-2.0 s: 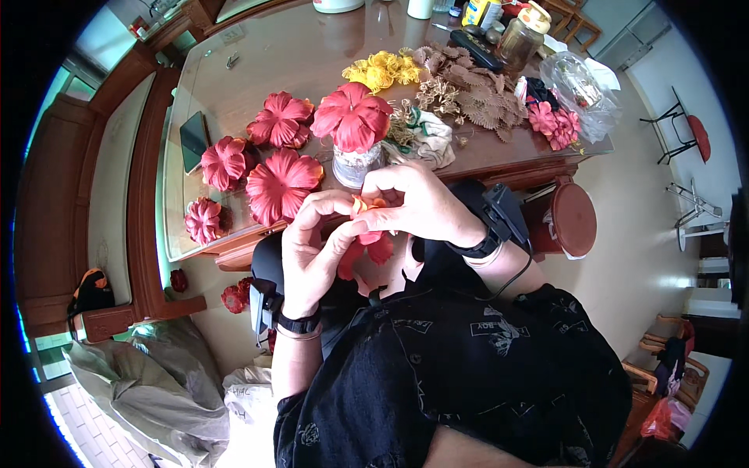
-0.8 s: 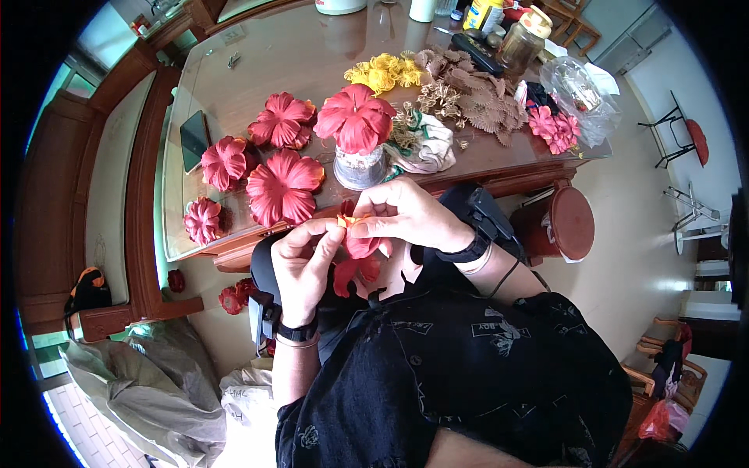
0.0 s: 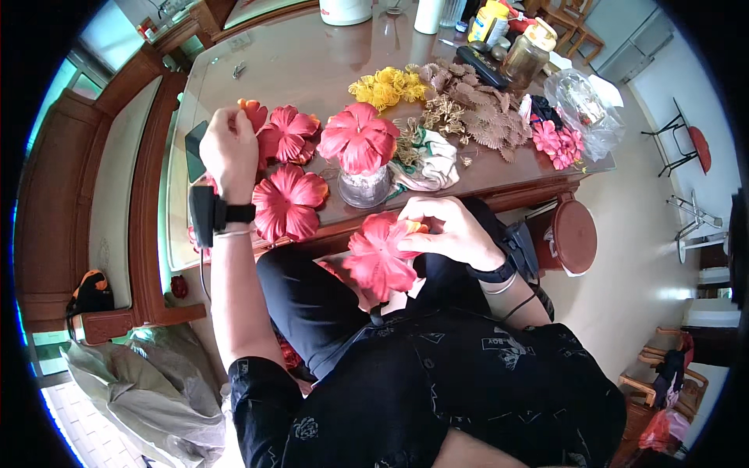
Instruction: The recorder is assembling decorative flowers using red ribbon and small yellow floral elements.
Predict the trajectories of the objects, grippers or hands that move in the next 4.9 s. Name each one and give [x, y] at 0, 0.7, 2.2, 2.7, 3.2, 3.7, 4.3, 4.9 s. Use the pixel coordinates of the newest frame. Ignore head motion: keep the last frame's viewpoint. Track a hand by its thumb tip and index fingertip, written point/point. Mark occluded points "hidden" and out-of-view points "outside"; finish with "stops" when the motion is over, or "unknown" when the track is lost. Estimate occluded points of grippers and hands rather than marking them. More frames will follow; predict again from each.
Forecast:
medium red fabric petal layer: [382, 253] [417, 191] [402, 188] [400, 192] [398, 193] [399, 192] [400, 197] [419, 213]
medium red fabric petal layer: [252, 117] [298, 128] stops
left hand: [241, 113]/[239, 115] [327, 147]/[333, 160] [346, 129]/[346, 129] [345, 134]/[343, 136] [349, 134]/[346, 138] [357, 144]/[363, 124] [369, 147]/[366, 124] [378, 149]/[368, 126]
right hand: [402, 241]/[409, 235] [401, 150]/[397, 140] [373, 135]/[368, 132] [375, 140]/[367, 137] [375, 142]/[369, 138] [376, 141]/[366, 136] [386, 144]/[381, 143] [404, 150]/[401, 144]

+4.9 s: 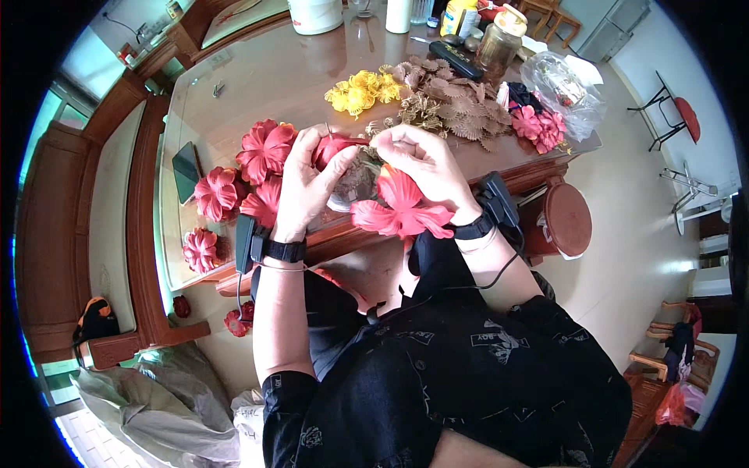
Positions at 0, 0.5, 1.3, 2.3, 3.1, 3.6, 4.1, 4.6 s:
medium red fabric petal layer: [399, 212] [395, 205] [348, 200] [329, 128] [329, 136] [338, 140] [334, 138] [338, 144]
left hand: [353, 154]/[341, 132] [330, 203]/[317, 182] [330, 199]/[332, 192] [307, 118]/[313, 113] [308, 126]/[314, 119] [315, 137]/[317, 134] stops
right hand: [378, 152]/[376, 146] [378, 151]/[372, 146] [368, 173]/[362, 155] [351, 95]/[351, 71] [349, 107]/[349, 79] [350, 136]/[358, 103] [346, 141]/[351, 123] [349, 134]/[343, 122]

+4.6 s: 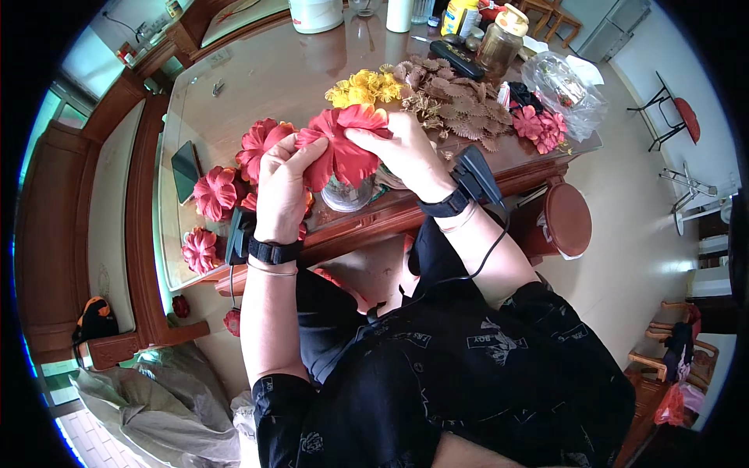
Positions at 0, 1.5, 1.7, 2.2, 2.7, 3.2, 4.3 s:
left hand: [318, 140]/[322, 135] [304, 179]/[308, 176] [303, 188]/[311, 189] [286, 255]/[291, 257] [292, 254]/[292, 251] [285, 249]/[284, 243] [287, 245]/[287, 239]
right hand: [350, 133]/[344, 121] [370, 158]/[354, 153] [372, 165]/[372, 175] [308, 238]/[307, 221] [297, 233]/[295, 222] [294, 226]/[296, 220] [296, 224]/[296, 224]

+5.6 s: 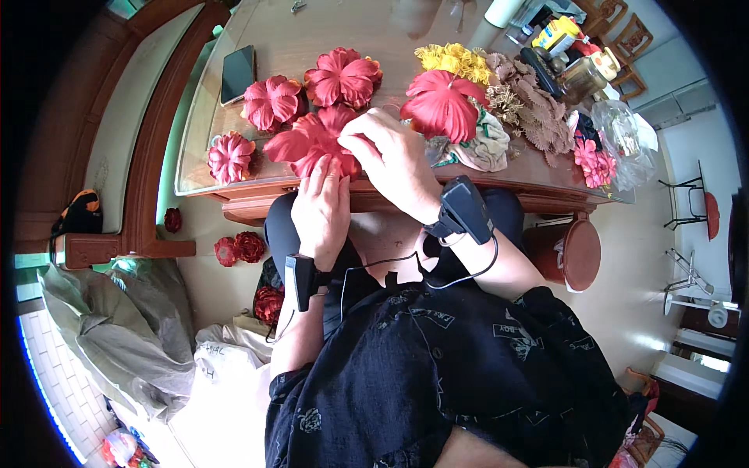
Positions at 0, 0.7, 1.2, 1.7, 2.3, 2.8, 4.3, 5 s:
large red fabric petal layer: [311, 144] [354, 165] [414, 168] [465, 113] [472, 78] [464, 84] [454, 92] [457, 94]
left hand: [344, 179]/[335, 163] [330, 174]/[324, 160] [374, 187]/[367, 172] [410, 123]/[407, 108] [429, 70]/[435, 66] [420, 80]/[424, 73] [413, 94]/[411, 82] [417, 90]/[417, 82]
right hand: [351, 140]/[352, 135] [376, 218]/[372, 201] [416, 171]/[411, 150] [456, 127]/[463, 90] [473, 70]/[478, 64] [467, 78]/[471, 67] [459, 89]/[457, 72] [449, 87]/[450, 69]

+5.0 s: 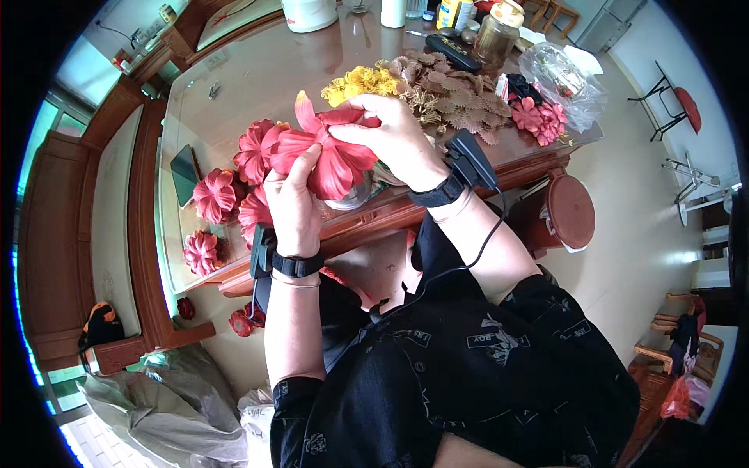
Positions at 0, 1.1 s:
right hand: [332, 133]/[332, 112] [351, 126]/[342, 111]

